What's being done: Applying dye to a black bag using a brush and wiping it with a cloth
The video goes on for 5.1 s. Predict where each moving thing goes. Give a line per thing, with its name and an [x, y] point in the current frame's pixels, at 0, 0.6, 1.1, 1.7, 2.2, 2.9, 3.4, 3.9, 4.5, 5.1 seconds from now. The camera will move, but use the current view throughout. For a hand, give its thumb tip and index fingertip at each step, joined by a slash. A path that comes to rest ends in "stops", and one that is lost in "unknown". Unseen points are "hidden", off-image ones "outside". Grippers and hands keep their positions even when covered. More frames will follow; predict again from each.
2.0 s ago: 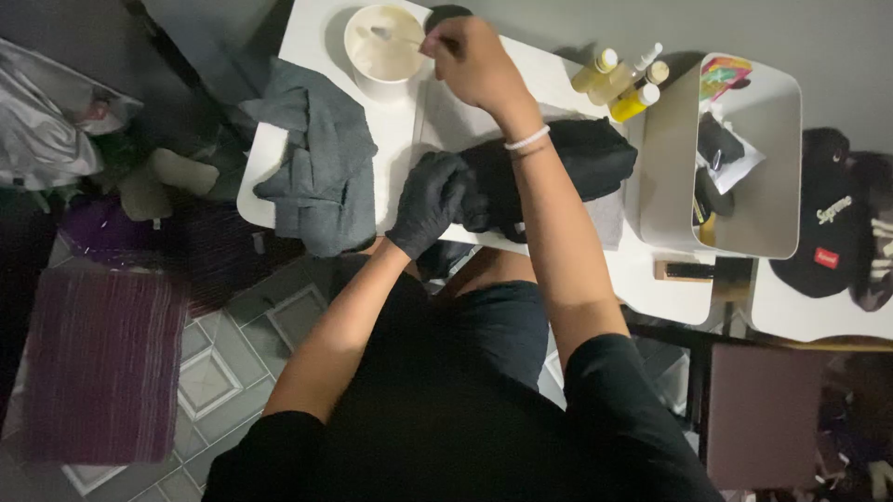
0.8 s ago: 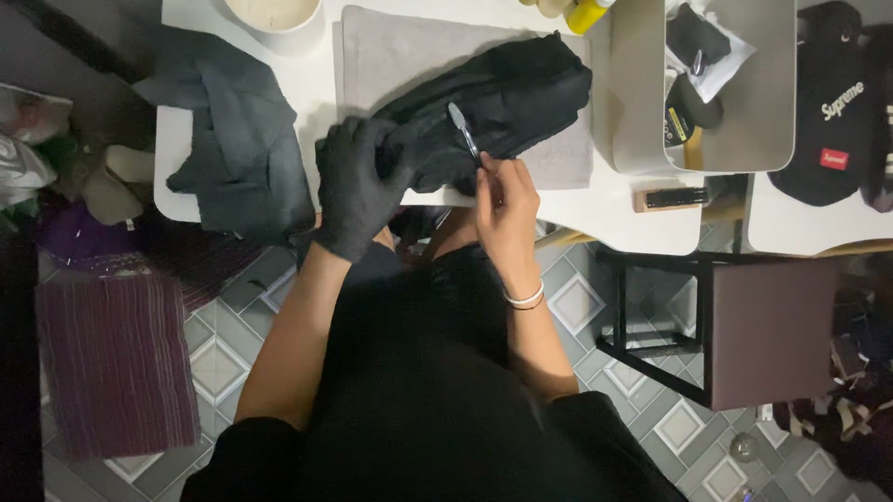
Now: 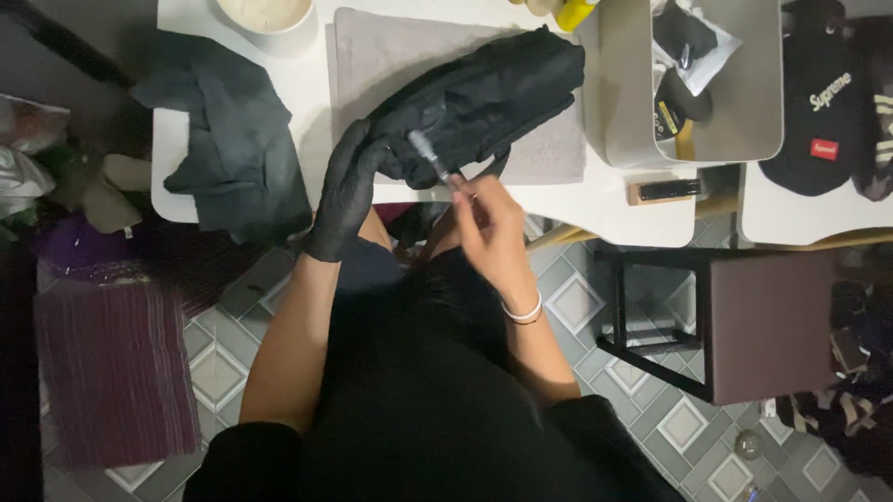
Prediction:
clear toothbrush: [444, 172] [465, 147] [436, 153] [441, 142] [426, 162] [435, 160] [431, 159] [447, 159] [438, 178] [443, 173]
left hand: [399, 140]/[393, 126] [394, 140]/[389, 120] [396, 146]/[388, 120] [373, 142]/[378, 122] [368, 139]/[377, 113] [371, 135]/[388, 115] [417, 153]/[393, 99] [394, 144]/[391, 101] [396, 144]/[392, 102] [396, 120]/[400, 107]
right hand: [455, 195]/[455, 198] [475, 172]/[474, 171] [447, 174]/[445, 176] [455, 165]/[451, 166] [438, 182]/[436, 189] [447, 183]/[446, 181] [443, 181]/[443, 178] [457, 178]/[456, 179] [449, 194]/[452, 196] [459, 184]/[458, 186]

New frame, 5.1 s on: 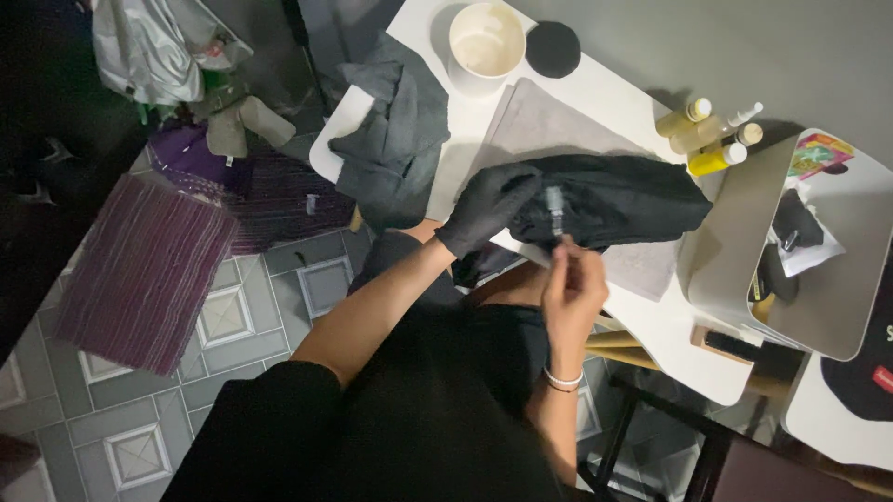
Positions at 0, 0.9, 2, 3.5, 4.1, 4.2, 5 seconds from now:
clear toothbrush: [558, 234] [596, 231] [613, 220] [513, 45] [495, 52] stops
left hand: [541, 175]/[545, 167] [516, 161]/[529, 144] [532, 167]/[535, 162] [511, 187]/[521, 179] [517, 183]/[524, 177] [517, 183]/[522, 181] [519, 182]/[521, 186]
right hand: [568, 249]/[566, 250] [596, 249]/[593, 252] [611, 243]/[611, 235] [533, 46]/[528, 58] [503, 51]/[506, 65] [498, 51]/[500, 59] [505, 49]/[508, 67]

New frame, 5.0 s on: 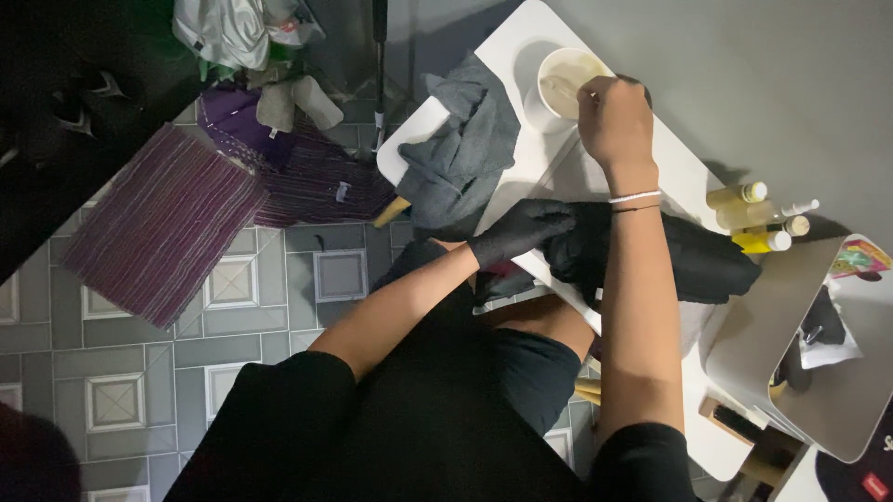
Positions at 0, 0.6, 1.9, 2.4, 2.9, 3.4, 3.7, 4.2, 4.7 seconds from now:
clear toothbrush: [582, 92] [573, 94] [641, 270] [631, 261] [643, 259] [623, 261] [640, 277] [640, 280] [673, 269]
left hand: [572, 223]/[573, 226] [569, 223]/[578, 216] [598, 227]/[614, 218] [586, 236]/[617, 215] [572, 235]/[592, 206] [578, 233]/[599, 208] [568, 233]/[598, 202] [568, 231]/[598, 201] [591, 222]/[604, 205]
right hand: [591, 97]/[590, 114] [580, 100]/[578, 120] [637, 291]/[639, 273] [628, 283]/[622, 274] [640, 277]/[638, 264] [623, 281]/[619, 271] [641, 298]/[633, 292] [642, 299]/[632, 298] [668, 290]/[665, 280]

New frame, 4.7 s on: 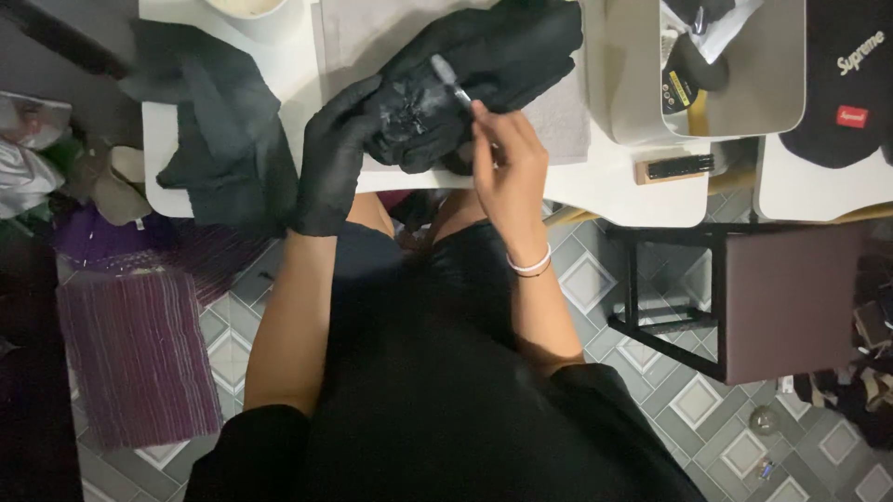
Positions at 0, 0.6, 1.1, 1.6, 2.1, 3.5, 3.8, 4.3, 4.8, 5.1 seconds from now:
clear toothbrush: [467, 100] [458, 110] [456, 133] [475, 133] [486, 96] [443, 140] [438, 142] [454, 133] [438, 145] [423, 148]
left hand: [376, 111]/[378, 80] [371, 113]/[373, 79] [365, 111]/[373, 77] [372, 114]/[377, 80] [383, 117]/[389, 97] [384, 125]/[370, 89] [388, 126]/[372, 92] [397, 114]/[376, 96] [380, 128]/[363, 90] [381, 127]/[366, 87]
right hand: [478, 127]/[470, 118] [472, 134]/[462, 138] [473, 153]/[463, 164] [488, 151]/[481, 148] [498, 119]/[490, 103] [457, 173]/[448, 159] [451, 168]/[442, 159] [469, 158]/[458, 146] [453, 173]/[445, 170] [438, 176]/[428, 169]

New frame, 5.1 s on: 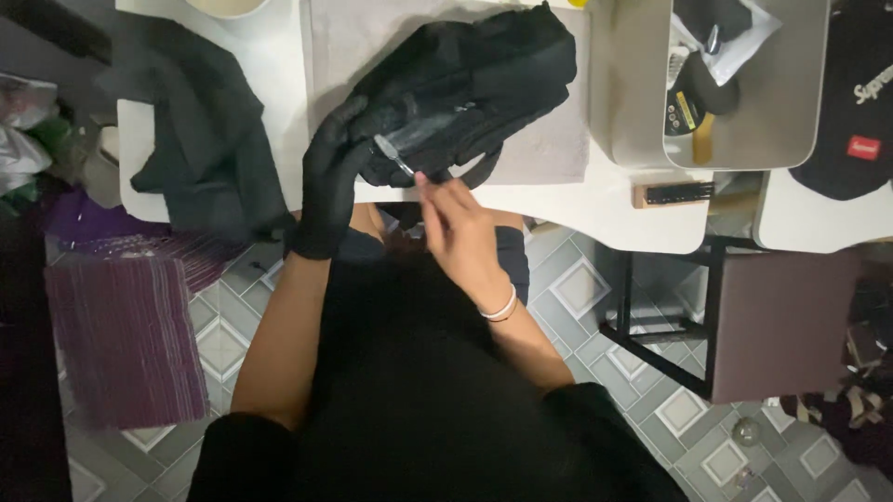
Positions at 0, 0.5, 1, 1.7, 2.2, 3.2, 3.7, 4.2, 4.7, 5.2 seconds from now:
clear toothbrush: [409, 170] [477, 158] [378, 187] [412, 195] [445, 153] [455, 143] [448, 172] [425, 186] [272, 29] outside
black fabric bag: [466, 92] [454, 105] [452, 109] [462, 108] [466, 113] [452, 110] [453, 111] [452, 111] [463, 111] [428, 117]
left hand: [369, 141]/[354, 99] [364, 148]/[355, 110] [352, 150]/[351, 119] [355, 155]/[356, 120] [370, 146]/[354, 108] [344, 149]/[349, 120] [345, 145]/[348, 120] [345, 149]/[350, 121] [353, 159]/[357, 137] [353, 181]/[341, 145]
right hand: [423, 200]/[413, 192] [487, 187]/[480, 184] [389, 208]/[383, 206] [427, 218]/[422, 218] [451, 180]/[446, 183] [462, 178]/[459, 175] [458, 204]/[454, 196] [441, 216]/[441, 211] [298, 51]/[281, 28] outside/[243, 0]

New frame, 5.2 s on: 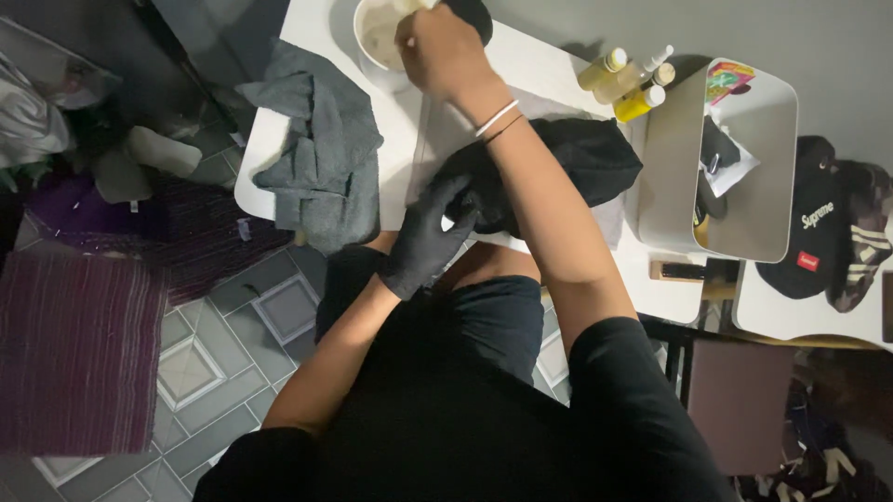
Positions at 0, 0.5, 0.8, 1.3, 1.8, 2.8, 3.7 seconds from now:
clear toothbrush: [405, 35] [464, 44] [602, 157] [605, 178] [599, 183] [620, 207] [584, 205]
left hand: [470, 206]/[471, 175] [466, 191]/[467, 188] [457, 185]/[458, 173] [445, 176]/[451, 178] [448, 180]/[449, 177] [452, 184]/[458, 180] [454, 180]/[457, 179]
right hand: [414, 46]/[400, 53] [474, 47]/[464, 58] [622, 174]/[591, 165] [599, 208]/[612, 180] [599, 218]/[600, 192] [616, 242]/[625, 218] [591, 233]/[591, 213]

